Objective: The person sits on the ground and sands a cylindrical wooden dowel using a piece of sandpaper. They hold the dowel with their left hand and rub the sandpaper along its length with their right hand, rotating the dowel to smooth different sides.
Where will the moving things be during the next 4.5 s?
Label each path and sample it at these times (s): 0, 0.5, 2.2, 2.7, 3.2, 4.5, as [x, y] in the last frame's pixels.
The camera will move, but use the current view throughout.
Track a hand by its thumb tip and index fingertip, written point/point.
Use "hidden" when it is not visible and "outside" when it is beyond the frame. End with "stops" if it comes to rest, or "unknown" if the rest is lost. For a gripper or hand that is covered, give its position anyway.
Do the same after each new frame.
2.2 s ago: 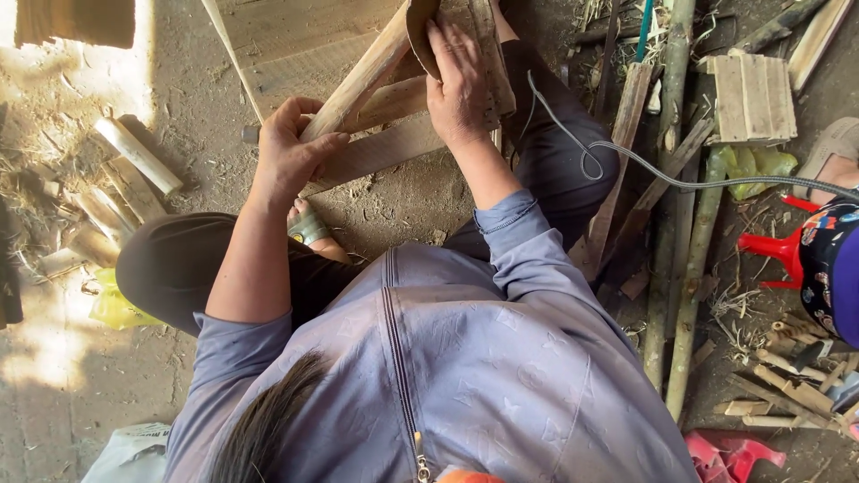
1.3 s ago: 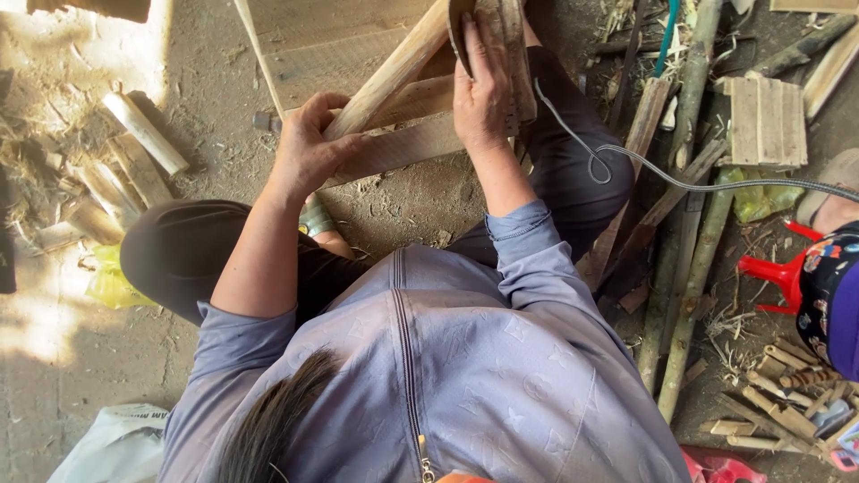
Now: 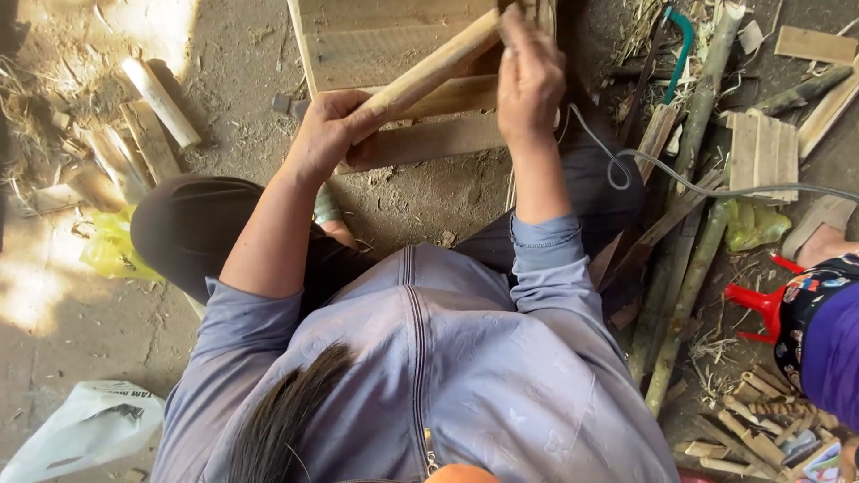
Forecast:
cylindrical wooden dowel: [427, 72] [433, 62] [429, 68] [421, 71] [419, 70] [412, 83]
piece of sandpaper: [509, 13] [390, 94] hidden hidden hidden [494, 62]
left hand: [387, 104]/[390, 114] [395, 130]/[391, 92] [389, 128]/[389, 94] [388, 131]/[389, 97] [384, 135]/[388, 87] [377, 115]/[391, 108]
right hand: [516, 42]/[513, 9] [416, 100]/[393, 77] unknown

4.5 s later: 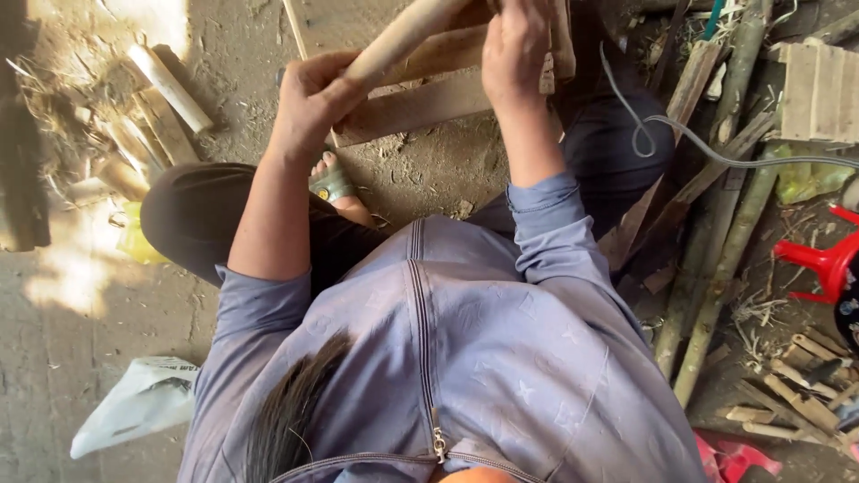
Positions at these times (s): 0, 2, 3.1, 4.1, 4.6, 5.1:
cylindrical wooden dowel: [399, 38] [393, 34] [390, 30] [380, 36] [389, 26] [389, 28]
left hand: [363, 77]/[380, 69] [344, 62]/[368, 53] [349, 65]/[361, 77] [340, 63]/[347, 70] stops
right hand: [512, 6]/outside [470, 21]/[457, 25] unknown

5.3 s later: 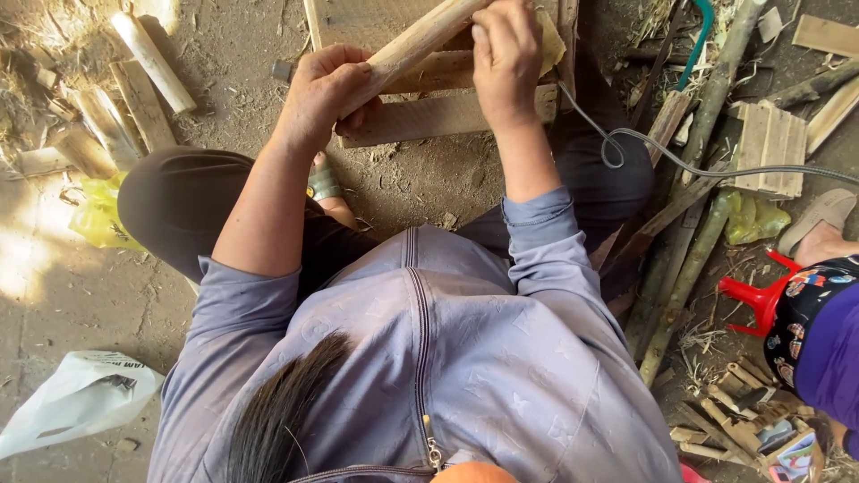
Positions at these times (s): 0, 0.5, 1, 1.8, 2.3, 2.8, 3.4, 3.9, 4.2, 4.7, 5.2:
cylindrical wooden dowel: [413, 46] [411, 49] [407, 59] [404, 55] [414, 49] [419, 47] [442, 42] [458, 22] [446, 30] [441, 31] [419, 33]
piece of sandpaper: [549, 43] [549, 43] [549, 43] [549, 43] [549, 43] [549, 43] [568, 4] [479, 103] outside outside outside
left hand: [367, 70]/[375, 75] [367, 73]/[379, 77] [370, 67]/[376, 75] [367, 64]/[374, 79] [368, 64]/[375, 79] [391, 93]/[381, 72] [399, 77]/[406, 90] [400, 108]/[401, 73] [398, 106]/[402, 70] [397, 103]/[399, 72] [392, 100]/[389, 67]
right hand: [482, 18]/[481, 13] [457, 46]/[455, 58] [375, 117]/[374, 113] [476, 41]/[473, 38] [473, 35]/[470, 39] [455, 87]/[488, 56] [498, 24]/outside [402, 79]/[399, 63] outside outside [487, 10]/outside

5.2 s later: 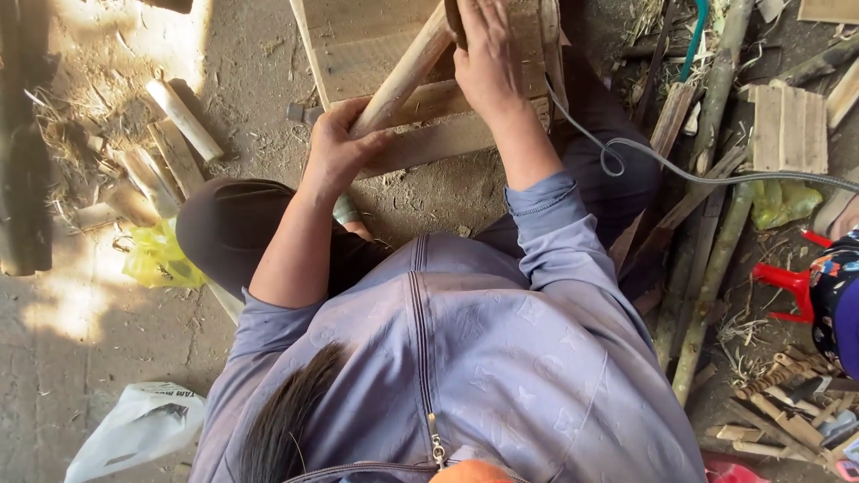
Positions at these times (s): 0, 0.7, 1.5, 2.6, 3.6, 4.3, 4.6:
cylindrical wooden dowel: [407, 74] [407, 70] [416, 98] [422, 94] [419, 95] [421, 75] [407, 93]
piece of sandpaper: [456, 23] [470, 15] [472, 38] [494, 62] hidden [380, 113] [380, 114]
left hand: [388, 135]/[383, 106] [381, 138]/[382, 109] [393, 146]/[388, 120] [386, 153]/[381, 107] [389, 155]/[388, 113] [379, 141]/[367, 130] [374, 151]/[378, 106]
right hand: [469, 42]/outside [491, 24]/outside [483, 50]/[467, 7] [509, 64]/[505, 22] unknown

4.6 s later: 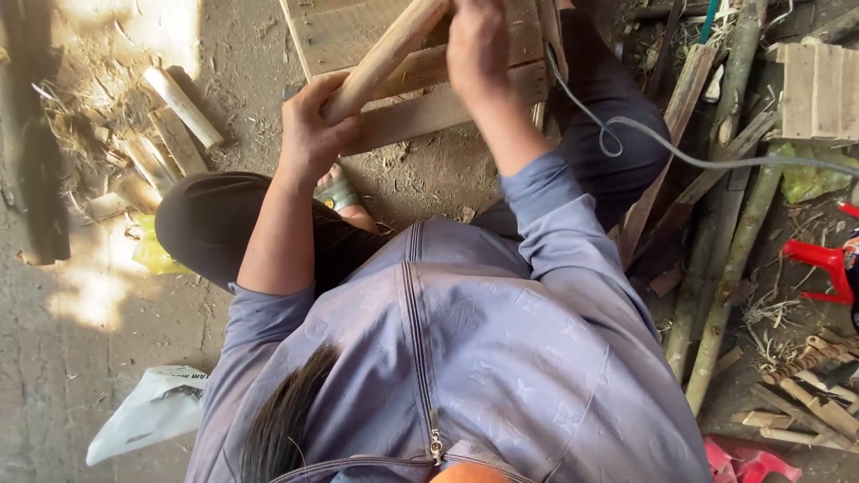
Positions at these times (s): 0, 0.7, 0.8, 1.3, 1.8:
cylindrical wooden dowel: [385, 56] [396, 34] [383, 42] [384, 44] [377, 44]
piece of sandpaper: [356, 81] [354, 83] [386, 62] [349, 83] [365, 91]
left hand: [355, 121]/[356, 72] [356, 110]/[352, 88] [360, 112]/[348, 97] [354, 114]/[345, 97] [357, 105]/[345, 64]

